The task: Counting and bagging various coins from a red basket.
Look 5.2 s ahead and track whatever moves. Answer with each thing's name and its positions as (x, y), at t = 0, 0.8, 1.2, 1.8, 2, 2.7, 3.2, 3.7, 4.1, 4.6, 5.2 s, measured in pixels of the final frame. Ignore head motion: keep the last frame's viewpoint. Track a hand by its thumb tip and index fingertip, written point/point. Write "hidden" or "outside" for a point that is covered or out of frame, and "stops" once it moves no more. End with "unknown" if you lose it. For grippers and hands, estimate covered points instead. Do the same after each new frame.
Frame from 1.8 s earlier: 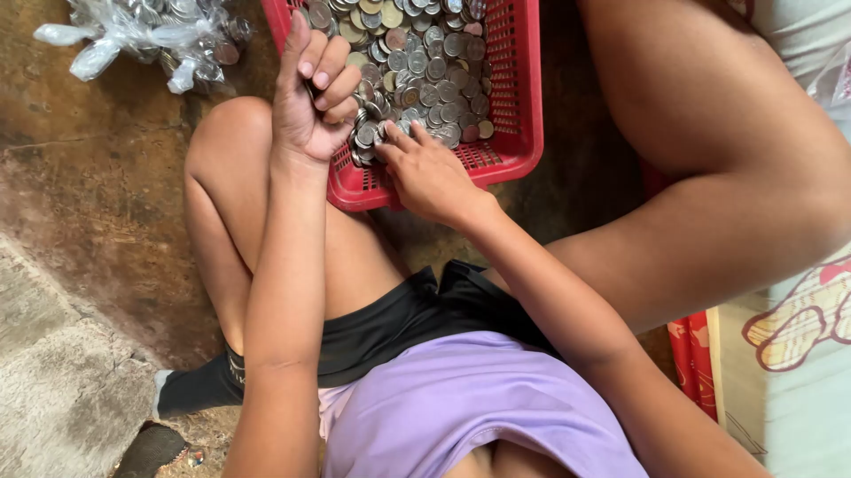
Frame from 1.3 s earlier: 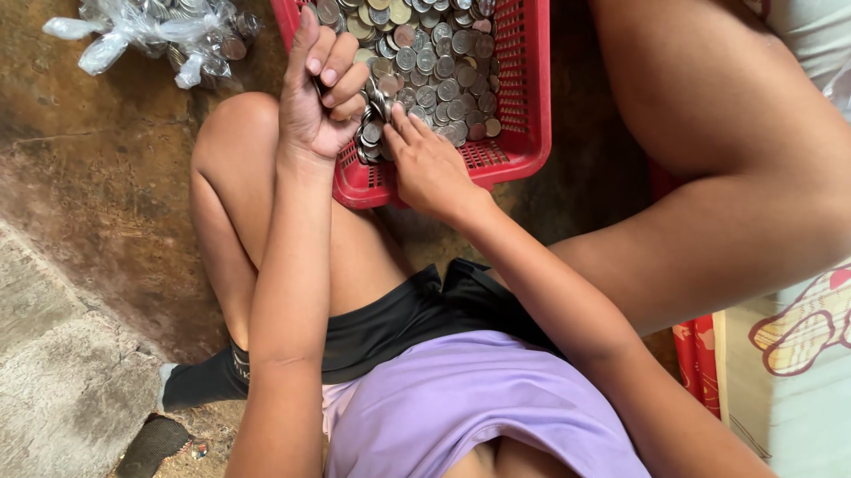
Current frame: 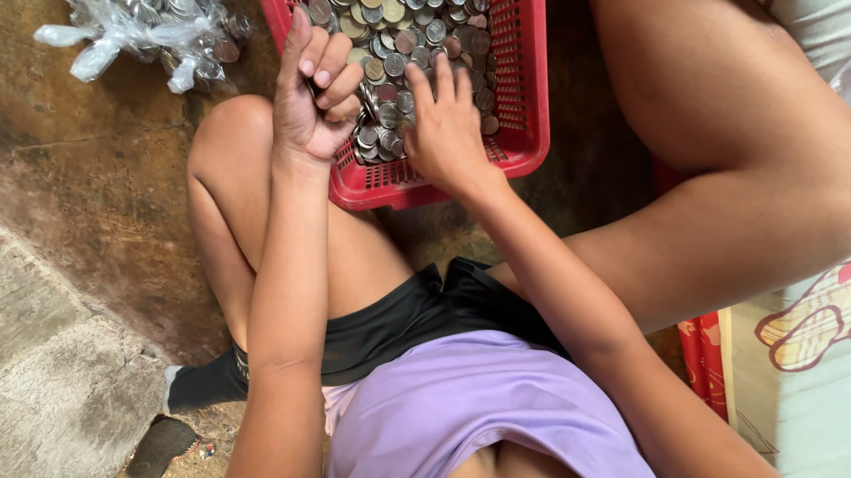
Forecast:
handful of gold coins: (312, 88) (312, 86) (311, 86) (309, 86) (308, 89) (307, 83) (306, 85) (288, 88) (295, 80) (304, 69) (317, 53)
left hand: (290, 15)/(304, 78) (289, 13)/(302, 76) (290, 17)/(301, 75) (288, 12)/(299, 76) (286, 13)/(300, 78) (283, 8)/(296, 72) (283, 8)/(296, 74) (252, 3)/(271, 73) outside/(274, 70) outside/(286, 48) outside/(308, 27)
right hand: (412, 131)/(406, 69) (375, 179)/(347, 119) (474, 141)/(447, 96) (388, 154)/(390, 83) (412, 148)/(398, 76) (363, 174)/(359, 98) (419, 107)/(438, 47) (398, 148)/(383, 92) outside outside outside

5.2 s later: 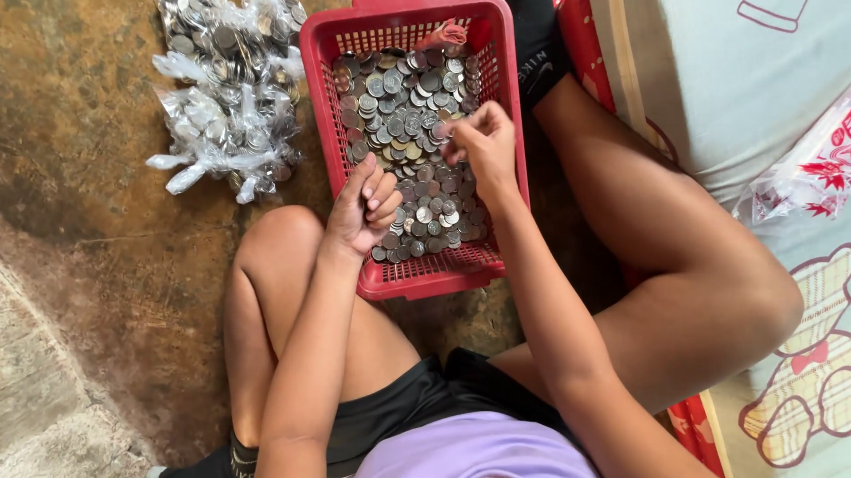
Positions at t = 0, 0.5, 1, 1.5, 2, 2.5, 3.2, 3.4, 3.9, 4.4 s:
handful of gold coins: (366, 208) (367, 204) (366, 207) (367, 204) (387, 181) (392, 192) (383, 185) stops
left hand: (366, 157)/(362, 195) (369, 155)/(365, 193) (368, 155)/(363, 194) (367, 154)/(363, 192) (380, 153)/(403, 156) (383, 156)/(409, 155) (377, 151)/(388, 172) (377, 153)/(390, 169) (375, 151)/(386, 170) (384, 157)/(396, 169)
right hand: (457, 129)/(466, 125) (438, 143)/(443, 132) (469, 119)/(470, 103) (465, 97)/(472, 93) (452, 109)/(459, 118) (428, 149)/(425, 152) (404, 142)/(421, 136) (397, 133)/(424, 124) (448, 136)/(442, 124) (446, 142)/(451, 139)

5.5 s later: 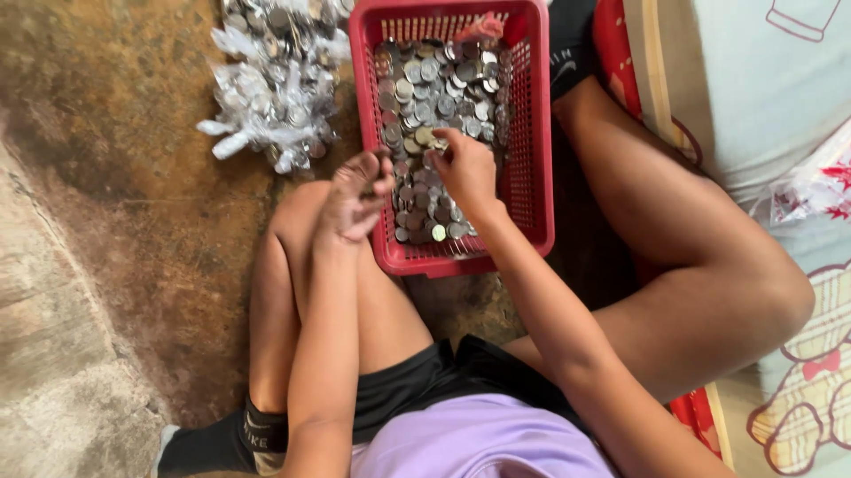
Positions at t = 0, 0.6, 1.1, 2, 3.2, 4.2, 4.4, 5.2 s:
handful of gold coins: (367, 191) (381, 191) (383, 193) (488, 203) hidden hidden hidden (560, 291)
small clear plastic bag: hidden hidden hidden hidden hidden (683, 192) (706, 193) (469, 212)
left hand: (364, 159)/(381, 156) (370, 158)/(379, 189) (374, 159)/(381, 190) (502, 186)/(503, 176) (646, 197)/(672, 184) (672, 199)/(686, 190) (696, 173)/(691, 166) (431, 154)/(427, 100)
right hand: (429, 152)/(435, 133) (449, 121)/(443, 130) (401, 149)/(421, 144) (486, 184)/(458, 171) (697, 238)/(682, 262) (654, 203)/(668, 188) (651, 198)/(663, 185) (575, 257)/(518, 258)

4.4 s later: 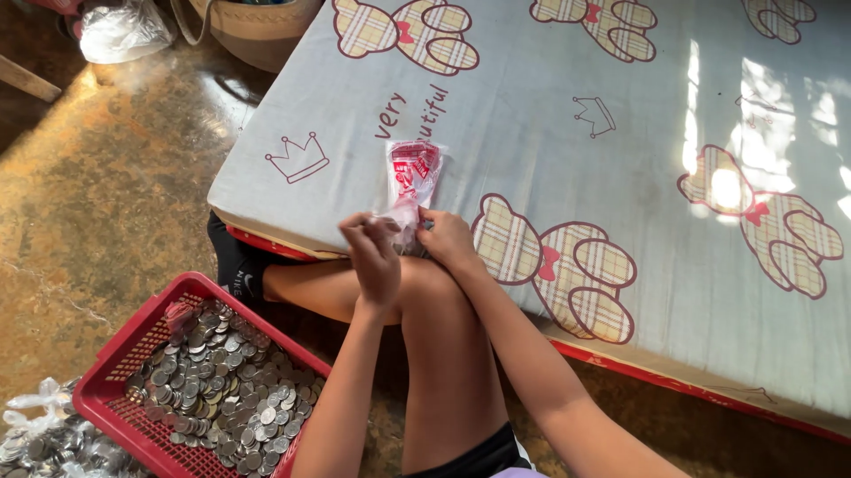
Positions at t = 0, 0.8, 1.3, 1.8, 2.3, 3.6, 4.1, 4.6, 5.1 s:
handful of gold coins: hidden (396, 360) (387, 410) outside (333, 451) (332, 474) (316, 448) (339, 459) (338, 450)
small clear plastic bag: (398, 220) (297, 377) (217, 465) outside outside outside outside outside outside
left hand: (377, 220)/(373, 219) (242, 370)/(206, 346) (225, 463)/(154, 457) outside/(216, 474) outside outside outside outside outside
right hand: (416, 227)/(417, 211) (378, 332)/(357, 367) (351, 414)/(343, 416) outside (293, 430)/(307, 444) (298, 469)/(303, 475) (288, 459)/(277, 430) (305, 460)/(308, 461) (306, 454)/(313, 455)

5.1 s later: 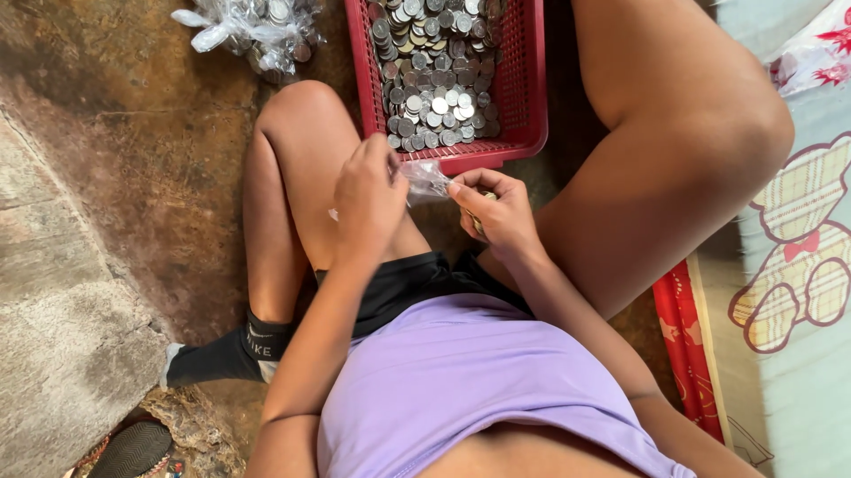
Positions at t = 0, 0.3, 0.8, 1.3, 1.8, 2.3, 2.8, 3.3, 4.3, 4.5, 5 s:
handful of gold coins: (483, 208) (486, 209) (492, 198) (475, 194) (447, 183) (450, 181) (366, 177) (351, 180) hidden hidden hidden
small clear plastic bag: (415, 183) (396, 189) (355, 197) (347, 200) (349, 202) (353, 200) (319, 199) (321, 197) (457, 106) (471, 116) (435, 188)
left hand: (398, 169)/(388, 161) (433, 205)/(447, 191) (409, 166)/(420, 146) (436, 193)/(452, 133) (439, 198)/(442, 142) (439, 195)/(443, 142) (357, 194)/(352, 143) (353, 201)/(346, 144) (416, 169)/(420, 162) (395, 167)/(396, 171) (413, 200)/(423, 204)
right hand: (455, 184)/(455, 190) (475, 169)/(472, 174) (496, 161)/(482, 170) (481, 164)/(451, 158) (464, 170)/(441, 162) (467, 155)/(439, 156) (389, 108)/(329, 160) (393, 122)/(342, 156) (466, 110)/(440, 119) (512, 107)/(487, 101) (446, 188)/(452, 183)

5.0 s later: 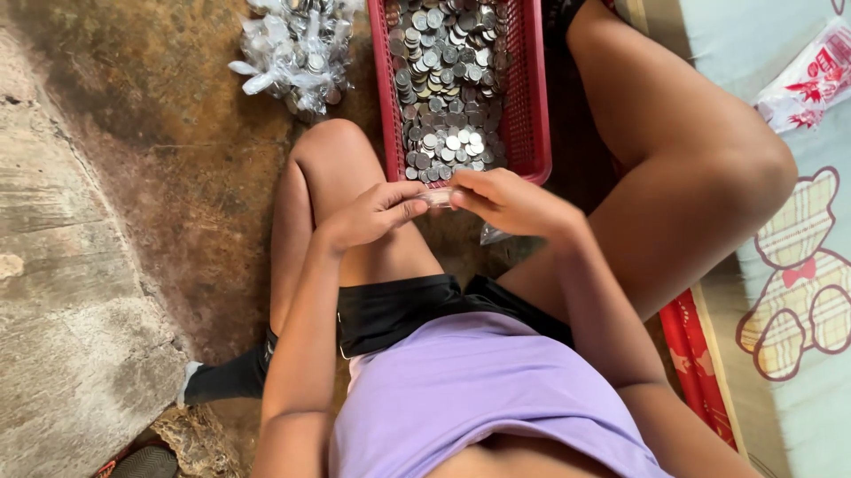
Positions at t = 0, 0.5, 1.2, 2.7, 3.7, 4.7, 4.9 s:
handful of gold coins: hidden (497, 198) (370, 165) hidden hidden hidden hidden
small clear plastic bag: (445, 199) (494, 174) (397, 158) (378, 176) (326, 94) (310, 91) (310, 91)
left hand: (426, 207)/(434, 214) (501, 161)/(504, 150) (410, 224)/(398, 190) (380, 179)/(349, 133) (340, 127)/(318, 104) (399, 132)/(410, 115) (407, 133)/(417, 114)
right hand: (455, 198)/(460, 196) (431, 158)/(428, 165) (408, 173)/(413, 161) (381, 191)/(359, 175) (324, 77)/(337, 80) (496, 150)/(480, 145) (500, 144)/(479, 132)

